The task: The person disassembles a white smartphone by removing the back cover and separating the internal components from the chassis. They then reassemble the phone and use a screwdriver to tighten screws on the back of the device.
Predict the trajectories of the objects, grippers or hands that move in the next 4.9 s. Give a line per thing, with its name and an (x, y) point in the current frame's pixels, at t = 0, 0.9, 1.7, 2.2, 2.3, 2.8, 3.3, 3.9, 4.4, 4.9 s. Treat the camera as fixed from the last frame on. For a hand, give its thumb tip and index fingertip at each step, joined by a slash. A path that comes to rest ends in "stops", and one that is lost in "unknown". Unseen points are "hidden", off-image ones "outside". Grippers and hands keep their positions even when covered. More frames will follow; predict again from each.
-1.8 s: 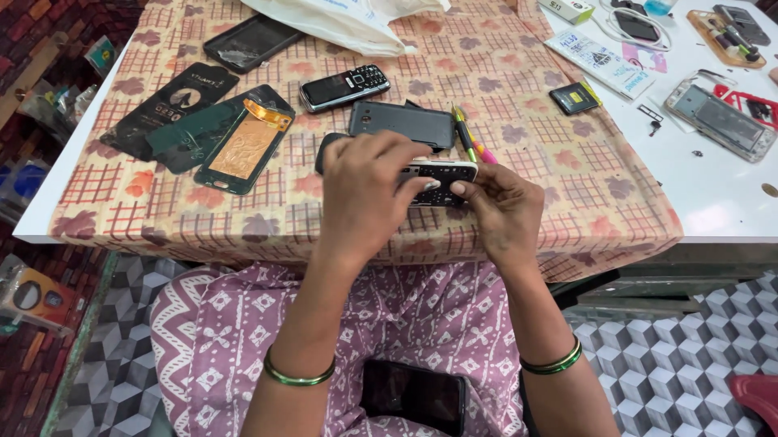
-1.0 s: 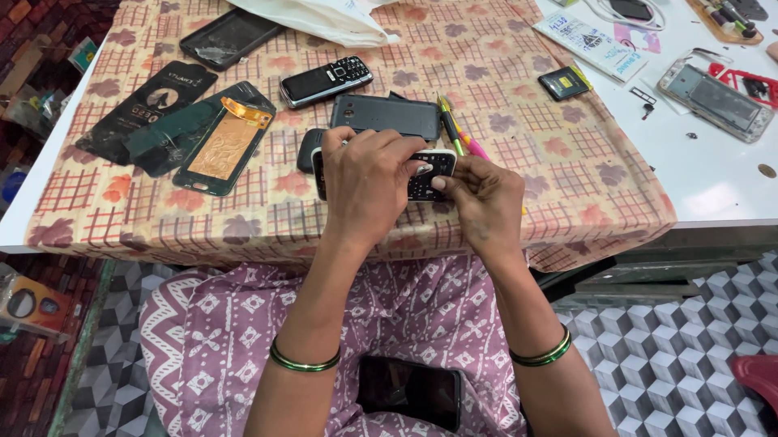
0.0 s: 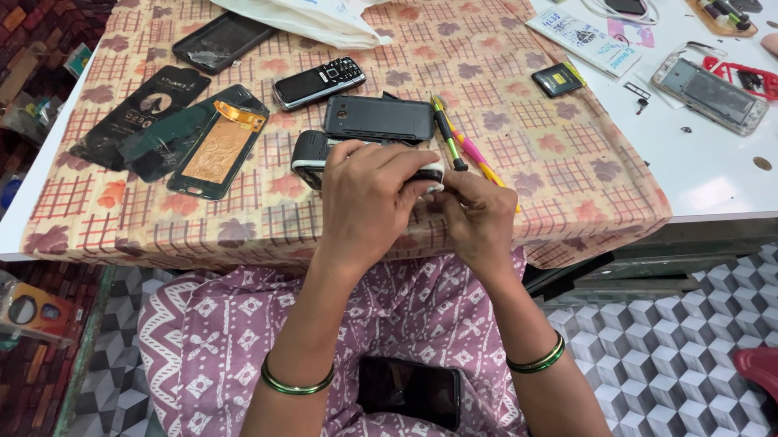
white smartphone chassis: (368, 175) (363, 166) (363, 163) (373, 168) (375, 168) (394, 176) (399, 166) (404, 156) (409, 158) (390, 155)
left hand: (429, 179)/(428, 159) (435, 175)/(426, 152) (433, 164)/(428, 152) (336, 158)/(337, 140) (340, 157)/(342, 139) (357, 163)/(359, 153) (360, 164)/(354, 141) (365, 158)/(356, 139) (341, 145)/(362, 120) (336, 140)/(351, 143)
right hand: (444, 192)/(434, 172) (432, 189)/(431, 171) (430, 185)/(427, 177) (427, 181)/(428, 174) (429, 180)/(430, 170) (446, 161)/(447, 149) (437, 178)/(446, 130) (442, 167)/(461, 124) (446, 177)/(446, 160) (432, 198)/(431, 161)

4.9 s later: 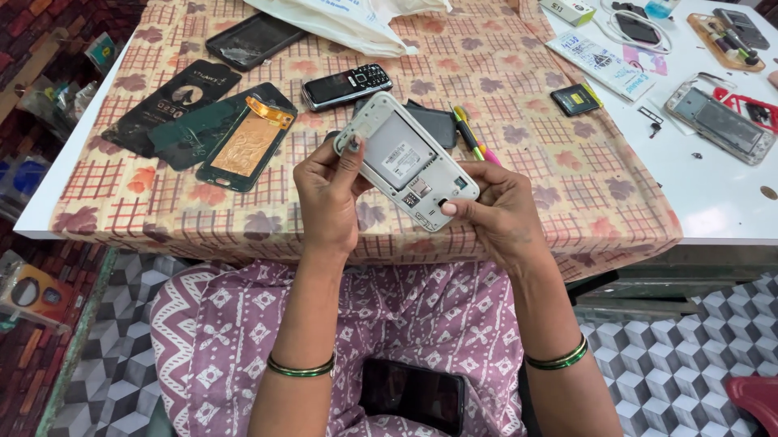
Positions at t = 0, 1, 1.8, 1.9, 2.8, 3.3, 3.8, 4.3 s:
white smartphone chassis: (407, 160) (404, 143) (389, 166) (379, 162) (325, 122) (327, 147) (368, 147) (362, 153)
dark smartphone back cover: (428, 124) (428, 124) (428, 124) (428, 124) (403, 128) (424, 92) (406, 108) (372, 133)
left hand: (357, 142)/(371, 145) (328, 133)/(340, 140) (366, 165)/(382, 152) (368, 165)/(374, 163) (271, 138)/(310, 89) (272, 154)/(318, 111) (323, 130)/(377, 110) (328, 131)/(375, 104)
right hand: (445, 204)/(446, 169) (441, 190)/(442, 170) (442, 197)/(443, 185) (440, 192)/(436, 184) (420, 148)/(417, 141) (456, 101)/(458, 96) (440, 106)/(440, 95) (406, 146)/(411, 117)

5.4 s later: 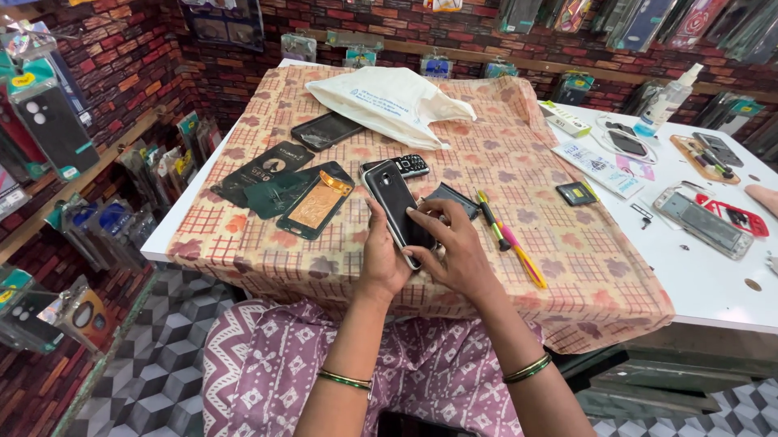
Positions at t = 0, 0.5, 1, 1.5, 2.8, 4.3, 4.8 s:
white smartphone chassis: (396, 216) (384, 220) (385, 215) (373, 222) (402, 210) (394, 211) (402, 212)
dark smartphone back cover: (400, 209) (385, 214) (385, 209) (370, 217) (400, 215) (395, 204) (403, 207)
left hand: (365, 204)/(409, 192) (351, 208)/(389, 191) (326, 193)/(350, 163) (308, 202)/(327, 185) (352, 201)/(354, 192) (334, 206)/(350, 180) (344, 203)/(360, 187)
right hand: (404, 252)/(412, 209) (400, 271)/(404, 217) (427, 245)/(406, 218) (401, 244)/(421, 199) (434, 224)/(441, 209) (440, 229)/(445, 199) (448, 225)/(447, 210)

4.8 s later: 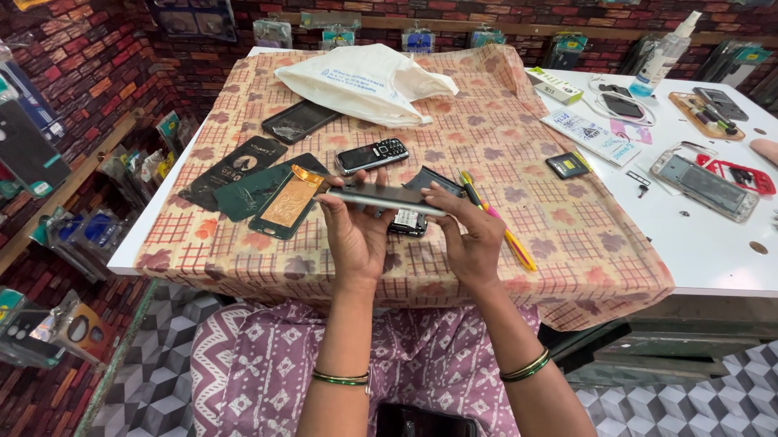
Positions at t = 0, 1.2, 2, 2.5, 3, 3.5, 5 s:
white smartphone chassis: (387, 202) (384, 210) (369, 217) (372, 217) (374, 218) (374, 218) (386, 215)
black and green screwdriver: (472, 194) (472, 194) (472, 194) (472, 194) (472, 194) (466, 197) (491, 166)
left hand: (324, 198)/(341, 178) (336, 188)/(376, 167) (330, 197)/(348, 181) (321, 200)/(358, 184) (311, 207)/(353, 185) (299, 223)/(347, 183) (318, 215)/(360, 177)
right hand: (436, 210)/(433, 195) (460, 189)/(451, 192) (457, 208)/(448, 201) (440, 190)/(437, 184) (484, 174)/(492, 173) (476, 213)/(488, 211) (497, 158)/(494, 154)

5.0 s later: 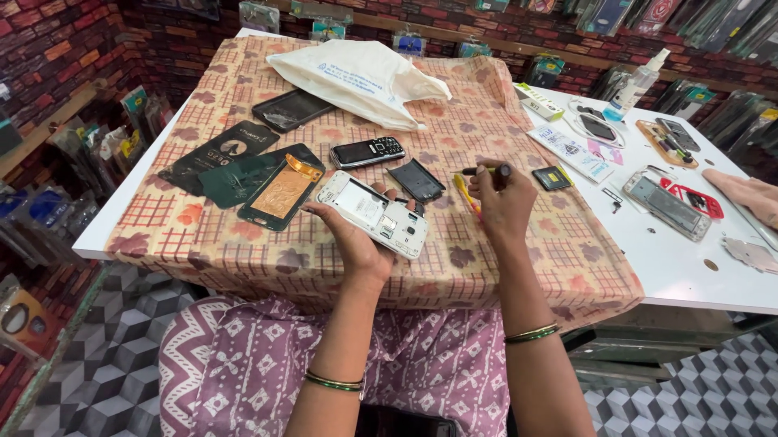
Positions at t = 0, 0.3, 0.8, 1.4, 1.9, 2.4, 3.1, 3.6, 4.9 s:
white smartphone chassis: (372, 214) (373, 213) (373, 214) (370, 209) (399, 181) (392, 184) (398, 183) (405, 194) (398, 195)
black and green screwdriver: (489, 171) (484, 175) (480, 175) (488, 169) (515, 177) (501, 218) (493, 235) (481, 249) (469, 260)
left hand: (303, 208)/(347, 173) (304, 210)/(343, 172) (304, 209)/(350, 176) (303, 207)/(345, 172) (343, 167)/(388, 143) (341, 169)/(384, 140) (360, 163)/(409, 155) (368, 172)/(418, 162) (362, 177)/(411, 165)
right hand: (483, 165)/(480, 161) (479, 170)/(477, 167) (474, 172)/(474, 167) (488, 164)/(484, 159) (531, 180)/(522, 171) (515, 227)/(513, 216) (511, 245)/(504, 232) (493, 253)/(487, 238) (476, 266)/(471, 251)

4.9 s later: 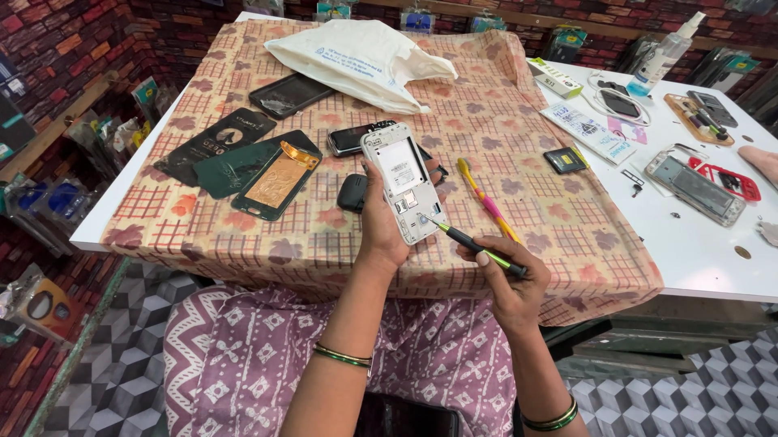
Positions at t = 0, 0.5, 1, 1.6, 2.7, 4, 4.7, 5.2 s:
black and green screwdriver: (477, 249) (475, 248) (481, 242) (454, 189) (458, 191) stops
left hand: (365, 164)/(416, 151) (364, 165)/(417, 152) (368, 163)/(415, 147) (362, 164)/(425, 157) (356, 166)/(415, 157) (353, 164)/(425, 165) stops
right hand: (483, 255)/(478, 240) (481, 256)/(476, 241) (486, 244)/(480, 231) (440, 194)/(435, 182) (468, 195)/(444, 182) (456, 199)/(437, 186) (449, 196)/(439, 186) (460, 200)/(441, 186)

